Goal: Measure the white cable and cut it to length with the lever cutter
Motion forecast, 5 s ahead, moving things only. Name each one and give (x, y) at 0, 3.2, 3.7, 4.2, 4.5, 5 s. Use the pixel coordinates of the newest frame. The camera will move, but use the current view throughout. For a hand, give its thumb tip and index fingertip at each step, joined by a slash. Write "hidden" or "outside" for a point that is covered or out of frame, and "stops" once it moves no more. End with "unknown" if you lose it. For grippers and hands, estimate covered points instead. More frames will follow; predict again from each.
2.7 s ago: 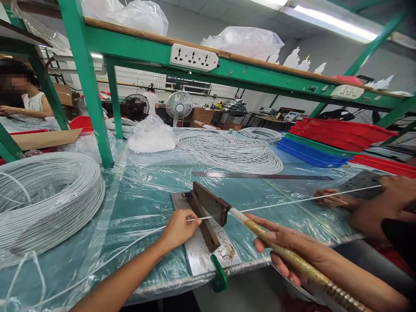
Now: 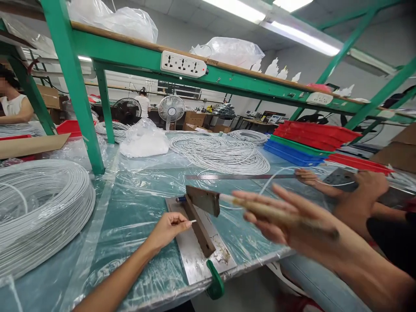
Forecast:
lever cutter arm with brass-colored handle: (244, 205) (186, 158) (186, 158) (186, 158) (184, 156) (190, 156)
white cable: (185, 224) (180, 229) (173, 247) (185, 235) (186, 232) (189, 226)
right hand: (262, 185)/(234, 193) (181, 223)/(170, 227) (123, 257)/(119, 298) (187, 173)/(176, 182) (186, 136)/(183, 143) (198, 127)/(188, 140)

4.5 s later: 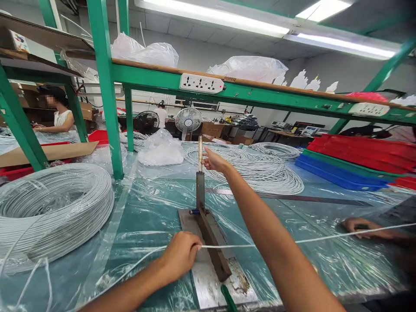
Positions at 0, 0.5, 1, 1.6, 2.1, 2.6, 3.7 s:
lever cutter arm with brass-colored handle: (200, 167) (206, 168) (241, 193) (261, 259) (256, 267) (257, 263) (202, 169)
white cable: (198, 246) (202, 240) (209, 241) (206, 239) (208, 240) (204, 240) (185, 222)
left hand: (198, 245)/(203, 254) (203, 241)/(204, 246) (214, 238)/(202, 244) (209, 240)/(201, 243) (210, 239)/(201, 242) (212, 236)/(198, 242) (187, 220)/(185, 243)
right hand: (202, 148)/(199, 155) (215, 139)/(205, 152) (260, 177)/(247, 186) (274, 280)/(260, 259) (256, 288)/(270, 304) (279, 300)/(257, 267) (199, 163)/(196, 160)

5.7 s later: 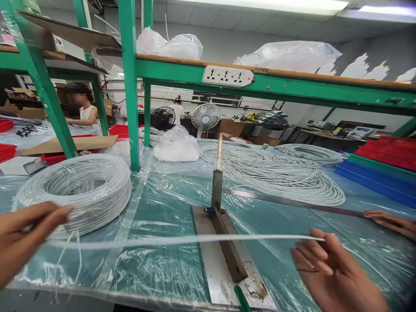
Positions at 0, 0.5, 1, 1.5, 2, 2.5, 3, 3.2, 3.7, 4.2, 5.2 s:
lever cutter arm with brass-colored handle: (218, 167) (218, 167) (218, 167) (220, 166) (235, 168) (290, 259) (282, 267) (280, 273) (283, 281) (253, 226) (220, 166)
white cable: (195, 238) (168, 249) (224, 247) (218, 248) (224, 248) (227, 245) (224, 242) (223, 241) (225, 241) (221, 237) (201, 230)
right hand: (322, 232)/(309, 234) (164, 235)/(146, 253) outside (225, 145)/(217, 151) (259, 143)/(236, 150) (301, 267)/(281, 244) (293, 293)/(292, 297) (284, 301)/(273, 293) (289, 306)/(276, 294) unknown

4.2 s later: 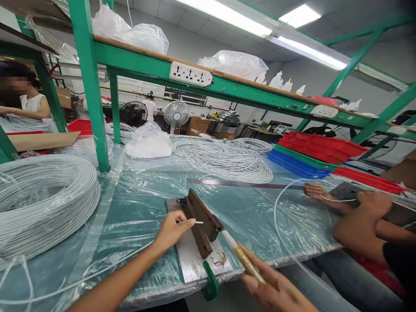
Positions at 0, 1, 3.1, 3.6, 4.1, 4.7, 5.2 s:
lever cutter arm with brass-colored handle: (215, 208) (188, 159) (188, 160) (188, 160) (188, 160) (188, 160) (193, 158)
white cable: (191, 223) (172, 220) hidden (151, 247) (179, 235) (187, 230) (192, 228)
left hand: (196, 220)/(184, 227) (175, 220)/(180, 235) (117, 274)/(127, 249) unknown

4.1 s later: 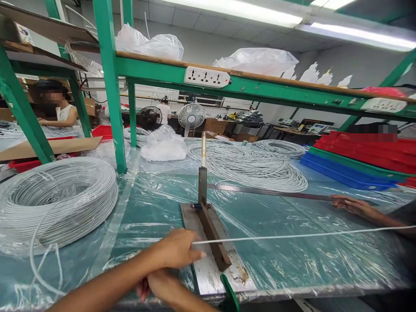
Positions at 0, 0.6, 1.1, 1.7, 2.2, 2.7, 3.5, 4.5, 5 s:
lever cutter arm with brass-colored handle: (203, 164) (203, 164) (208, 163) (261, 229) (258, 253) (258, 257) (257, 259) (221, 183) (212, 162)
white cable: (194, 243) (203, 238) (207, 236) (203, 235) (208, 231) (208, 230) (207, 231) (206, 229) (203, 224)
left hand: (202, 250)/(201, 247) (196, 241)/(202, 241) (211, 234)/(211, 237) (205, 233)/(209, 238) (209, 231)/(207, 234) (210, 231)/(206, 235) (209, 230)/(206, 235) (211, 224)/(203, 233) (208, 222)/(206, 232)

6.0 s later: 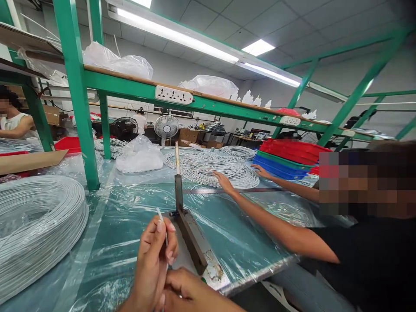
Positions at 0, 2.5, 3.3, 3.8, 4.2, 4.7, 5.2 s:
lever cutter arm with brass-colored handle: (177, 172) (177, 172) (179, 171) (220, 207) (232, 231) (228, 243) (225, 250)
white cable: (163, 227) (183, 243) (181, 238) (182, 238) (185, 240) (189, 237) (188, 236)
left hand: (166, 222)/(176, 230) (186, 244)/(185, 254) (186, 236)/(185, 239) (184, 237)/(187, 242) (184, 240)/(188, 244) (192, 236)/(183, 242) (193, 235)/(183, 240)

